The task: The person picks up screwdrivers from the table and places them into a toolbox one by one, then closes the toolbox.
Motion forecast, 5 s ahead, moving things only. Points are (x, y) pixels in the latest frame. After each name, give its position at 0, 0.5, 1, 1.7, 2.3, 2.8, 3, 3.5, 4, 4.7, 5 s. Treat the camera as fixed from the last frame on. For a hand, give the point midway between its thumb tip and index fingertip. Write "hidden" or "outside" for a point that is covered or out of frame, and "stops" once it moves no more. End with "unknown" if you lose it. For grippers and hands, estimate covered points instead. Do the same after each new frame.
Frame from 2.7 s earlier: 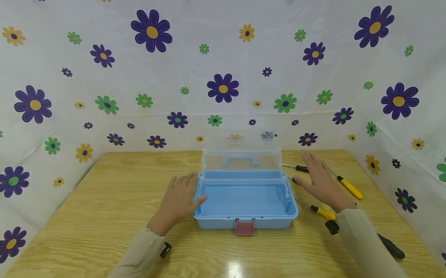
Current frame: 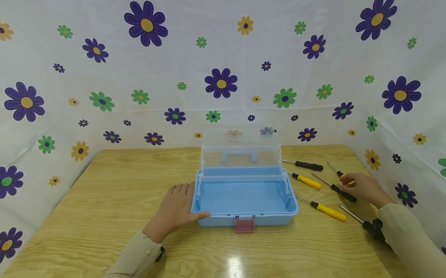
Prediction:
small black-handled screwdriver: (336, 188) (336, 188) (336, 188) (336, 188) (337, 187) (337, 186) (337, 186) (337, 187) (337, 186) (338, 179) (337, 172)
right hand: (325, 183) (325, 185) (327, 190) (331, 193) (334, 191) (334, 191) (333, 191) (332, 192) (332, 190) (333, 181) (332, 174)

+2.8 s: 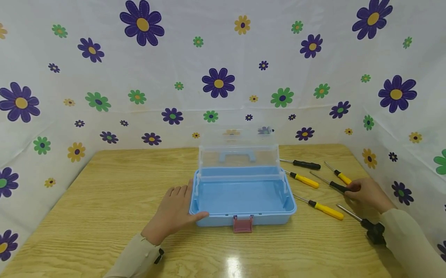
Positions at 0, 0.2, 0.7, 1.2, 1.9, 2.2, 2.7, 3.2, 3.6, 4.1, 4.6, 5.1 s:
small black-handled screwdriver: (334, 185) (334, 186) (334, 186) (334, 185) (335, 177) (334, 170) (328, 160) (316, 153) (303, 154) (284, 156) (271, 157) (260, 157)
right hand: (331, 189) (331, 190) (330, 191) (330, 189) (331, 180) (329, 173) (326, 164) (315, 158) (302, 157) (286, 157) (274, 158) (263, 157)

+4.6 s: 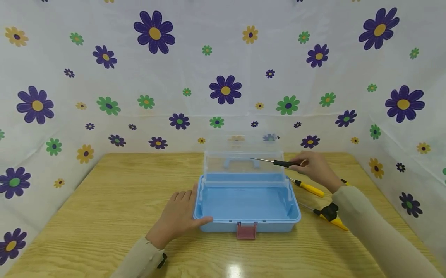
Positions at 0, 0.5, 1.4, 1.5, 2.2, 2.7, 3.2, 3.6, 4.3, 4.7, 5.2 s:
small black-handled screwdriver: (277, 163) (266, 163) (259, 166) stops
right hand: (279, 164) (268, 163) (260, 166) (260, 166) (259, 166) (259, 165) (260, 164) (262, 163) (281, 160) (291, 164) (296, 171)

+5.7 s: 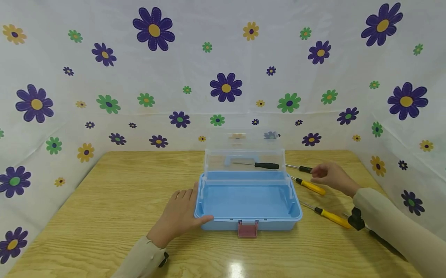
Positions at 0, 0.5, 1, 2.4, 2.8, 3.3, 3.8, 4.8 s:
right hand: (298, 175) (299, 179) (301, 183) (302, 186) (303, 186) (304, 186) (305, 184) (307, 180)

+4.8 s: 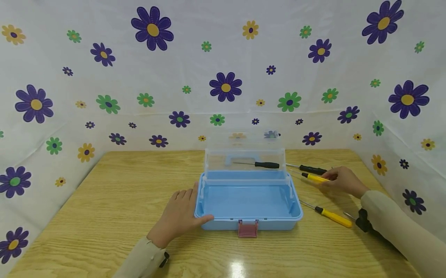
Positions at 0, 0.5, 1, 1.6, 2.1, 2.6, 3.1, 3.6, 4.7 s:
yellow-handled screwdriver: (310, 177) (315, 172) (319, 166) (324, 157) (325, 152) (311, 152) (294, 155) (279, 159) (259, 167)
right hand: (308, 180) (313, 176) (316, 170) (322, 162) (323, 157) (311, 156) (296, 158) (281, 161) (262, 166)

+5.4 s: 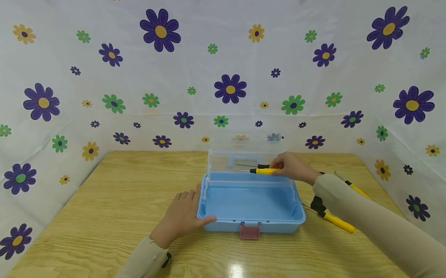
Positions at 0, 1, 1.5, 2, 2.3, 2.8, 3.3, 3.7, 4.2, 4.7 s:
right hand: (261, 170) (261, 172) (261, 173) (262, 171) (262, 170) (265, 169) (272, 165) (282, 161) (294, 155) (302, 155)

